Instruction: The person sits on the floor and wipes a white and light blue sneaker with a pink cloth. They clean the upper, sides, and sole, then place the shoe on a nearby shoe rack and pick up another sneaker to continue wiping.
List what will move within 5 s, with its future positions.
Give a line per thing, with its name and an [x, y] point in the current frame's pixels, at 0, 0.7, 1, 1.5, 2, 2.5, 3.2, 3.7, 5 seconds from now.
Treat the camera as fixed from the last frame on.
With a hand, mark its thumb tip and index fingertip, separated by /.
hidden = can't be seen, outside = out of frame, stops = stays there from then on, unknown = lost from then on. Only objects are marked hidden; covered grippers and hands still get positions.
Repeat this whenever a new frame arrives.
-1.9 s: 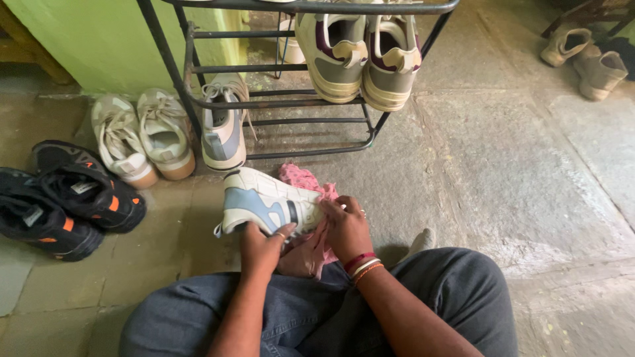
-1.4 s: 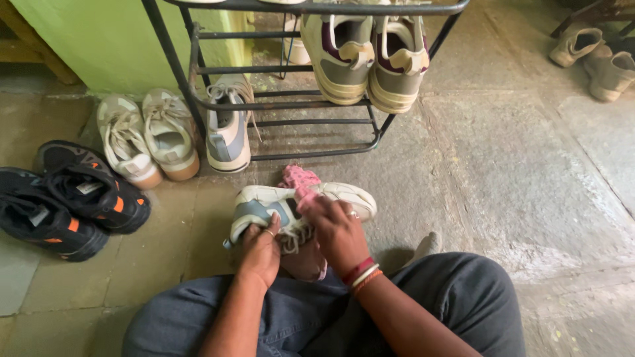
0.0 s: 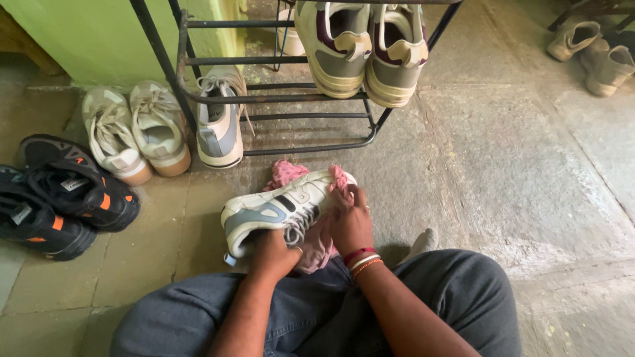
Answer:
white and light blue sneaker: [286, 206] [294, 222] [297, 223] [299, 220] [298, 218] [290, 206] [297, 203] [293, 202] [303, 198]
pink cloth: [317, 238] [320, 247] [317, 254] [313, 255] [312, 256] [297, 252] [308, 249] [308, 248] [304, 241]
left hand: [297, 241]/[285, 212] [302, 226]/[288, 221] [287, 233]/[255, 196] [278, 234]/[244, 205] [278, 231]/[252, 211] [255, 207]/[261, 219] [283, 239]/[264, 218] [272, 237]/[255, 211] [298, 251]/[270, 214]
right hand: [337, 211]/[331, 188] [340, 207]/[336, 199] [333, 221]/[339, 202] [337, 226]/[338, 210] [338, 215]/[335, 203] [311, 230]/[297, 202] [337, 211]/[327, 197] [338, 216]/[329, 192] [303, 234]/[303, 215]

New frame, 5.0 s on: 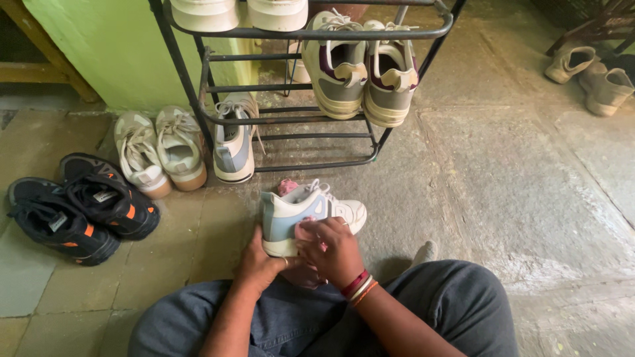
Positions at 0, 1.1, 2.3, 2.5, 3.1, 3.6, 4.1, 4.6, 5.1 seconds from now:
pink cloth: [306, 248] [310, 266] [303, 266] [279, 224] [311, 266] [305, 265] [308, 263] [294, 262] [316, 257]
left hand: [300, 259]/[276, 225] [296, 254]/[276, 225] [299, 253]/[269, 219] [294, 240]/[278, 221] [300, 253]/[271, 226] [294, 246]/[282, 225] [292, 243]/[281, 224] [284, 233]/[267, 219] [291, 242]/[272, 221]
right hand: [304, 242]/[305, 224] [314, 244]/[309, 221] [309, 232]/[301, 211] [284, 256]/[270, 233] [325, 229]/[313, 214] [313, 235]/[306, 218] [329, 219]/[326, 209] [304, 240]/[303, 227] [345, 207]/[347, 204]

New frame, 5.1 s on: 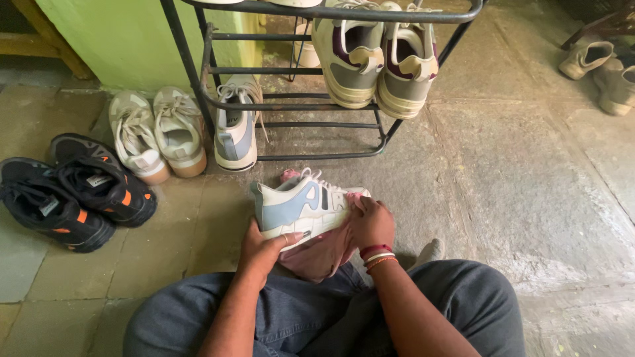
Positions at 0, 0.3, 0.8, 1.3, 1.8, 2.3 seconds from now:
pink cloth: [321, 252] [318, 257] [313, 262] [311, 263] [320, 255] [306, 260]
left hand: [297, 236]/[277, 213] [299, 244]/[277, 212] [303, 246]/[279, 213] [300, 246]/[278, 211] [307, 247]/[283, 214] [299, 231]/[270, 215]
right hand: [353, 202]/[355, 199] [338, 215]/[340, 207] [323, 221]/[318, 207] [314, 233]/[303, 214] [328, 216]/[319, 203] [312, 237]/[302, 219]

